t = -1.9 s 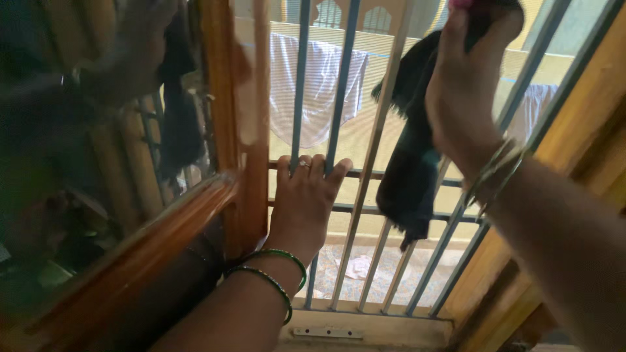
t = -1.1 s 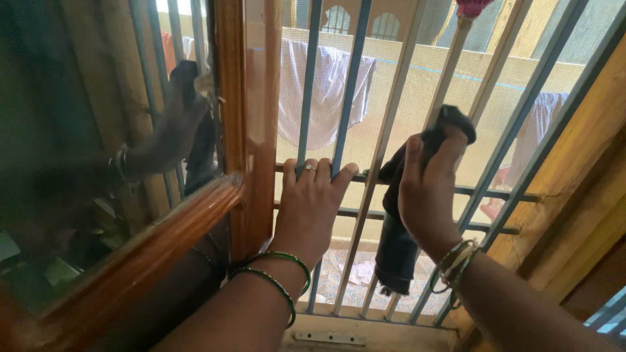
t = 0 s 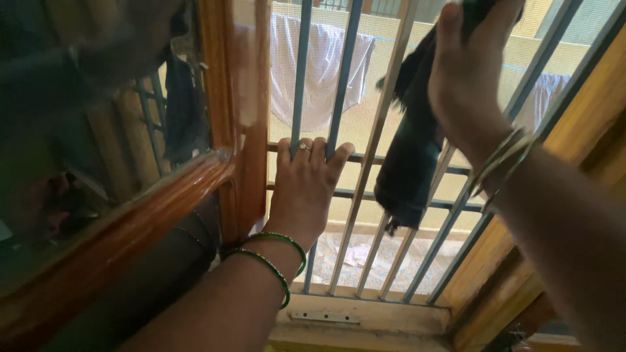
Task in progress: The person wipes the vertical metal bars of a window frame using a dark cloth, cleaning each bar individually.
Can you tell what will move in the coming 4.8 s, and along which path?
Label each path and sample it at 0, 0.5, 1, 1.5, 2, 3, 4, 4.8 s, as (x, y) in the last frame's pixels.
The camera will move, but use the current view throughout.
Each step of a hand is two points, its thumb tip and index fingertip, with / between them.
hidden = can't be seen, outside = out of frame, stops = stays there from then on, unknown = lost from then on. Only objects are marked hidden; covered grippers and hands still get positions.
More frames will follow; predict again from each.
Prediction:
dark cloth: (417, 122) (389, 184) (411, 120) (419, 110) (389, 174) (422, 117) (396, 176) (420, 97)
right hand: (447, 17)/outside (404, 123)/(428, 105) (445, 39)/(477, 14) outside (411, 106)/(431, 95) (450, 3)/(445, 15) (400, 112)/(424, 95) outside

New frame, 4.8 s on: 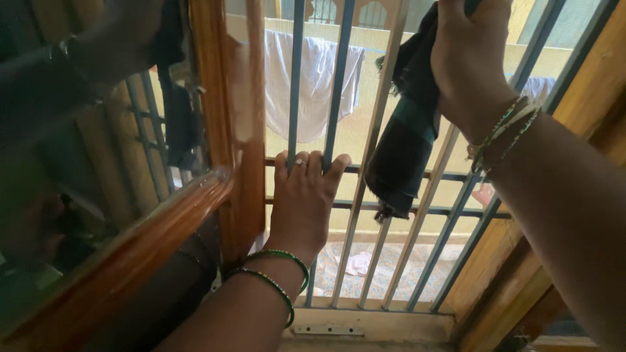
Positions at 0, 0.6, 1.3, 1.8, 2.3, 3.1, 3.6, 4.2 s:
dark cloth: (413, 112) (415, 129) (393, 191) (420, 117) (414, 126) (391, 190) (418, 114) (412, 126)
right hand: outside (426, 28)/(445, 21) (396, 125)/(415, 114) (438, 10)/(444, 17) (418, 24)/(432, 25) (385, 118)/(401, 113) (427, 12)/(431, 15) (407, 29)/(423, 29)

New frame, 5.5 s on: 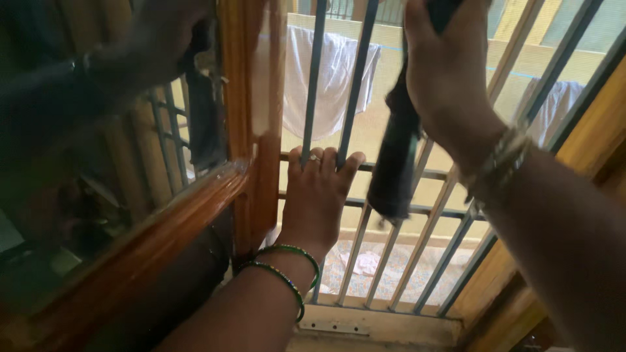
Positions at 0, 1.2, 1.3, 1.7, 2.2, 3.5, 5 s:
dark cloth: (402, 122) (373, 187) (378, 184) (399, 105) (386, 125) (395, 100) (372, 184)
right hand: (412, 18)/(432, 9) (373, 110)/(392, 103) (379, 93)/(390, 92) outside (400, 15)/(417, 10) outside (368, 112)/(387, 108)

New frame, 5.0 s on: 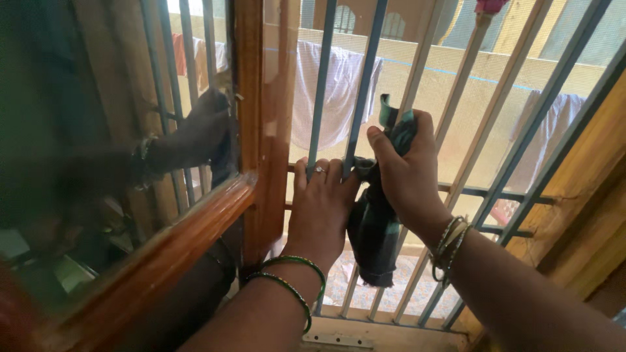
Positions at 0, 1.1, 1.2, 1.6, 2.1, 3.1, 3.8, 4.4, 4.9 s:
dark cloth: (377, 200) (391, 145) (386, 166) (375, 196) (383, 201) (387, 160) (379, 199) (401, 129) (381, 173)
right hand: (372, 129)/(391, 125) (385, 69)/(413, 55) (378, 97)/(405, 84) (368, 132)/(391, 124) (370, 133)/(388, 127) (380, 84)/(408, 68) (377, 126)/(389, 125) (422, 13)/(437, 5) (390, 86)/(400, 89)

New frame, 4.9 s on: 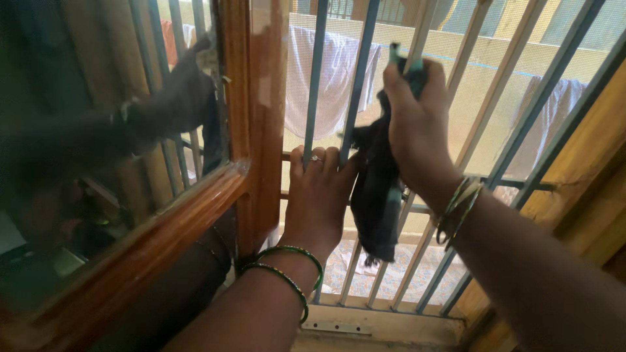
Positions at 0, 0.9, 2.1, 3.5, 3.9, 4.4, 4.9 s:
dark cloth: (379, 161) (377, 187) (373, 181) (397, 116) (387, 144) (369, 190) (382, 169)
left hand: (334, 184)/(358, 153) (333, 190)/(357, 161) (333, 192)/(356, 163) (331, 190)/(359, 154) (330, 193)/(355, 154) (330, 196)/(352, 158) (329, 190)/(350, 163)
right hand: (389, 72)/(399, 76) (381, 104)/(390, 108) (374, 103)/(388, 109) (403, 2)/(427, 2) (385, 51)/(401, 56) (366, 113)/(383, 118) (384, 79)/(390, 86)

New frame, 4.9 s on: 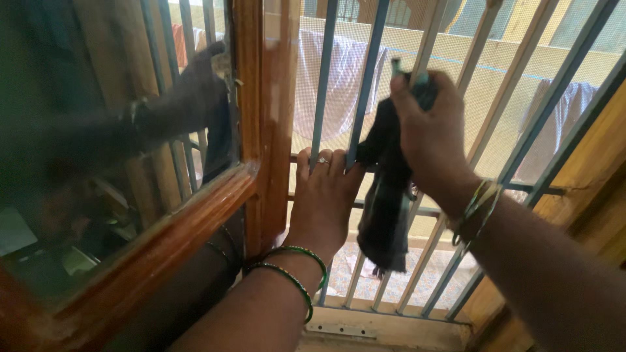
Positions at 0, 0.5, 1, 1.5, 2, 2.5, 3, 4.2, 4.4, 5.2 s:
dark cloth: (390, 171) (410, 110) (398, 145) (383, 187) (407, 130) (404, 131) (380, 190) (391, 141) (377, 178) (399, 134)
left hand: (336, 192)/(358, 164) (340, 189)/(369, 153) (338, 194)/(363, 155) (342, 193)/(365, 162) (335, 194)/(369, 158) (335, 193)/(368, 156) (337, 196)/(359, 165) (342, 188)/(369, 155) (342, 192)/(365, 161) (339, 193)/(368, 157)
right hand: (394, 80)/(400, 87) outside (398, 52)/(414, 57) (377, 112)/(391, 113) (411, 42)/(422, 37) (397, 43)/(434, 15) (374, 131)/(410, 99) (392, 61)/(421, 45) (373, 115)/(396, 107) (420, 39)/(420, 47)

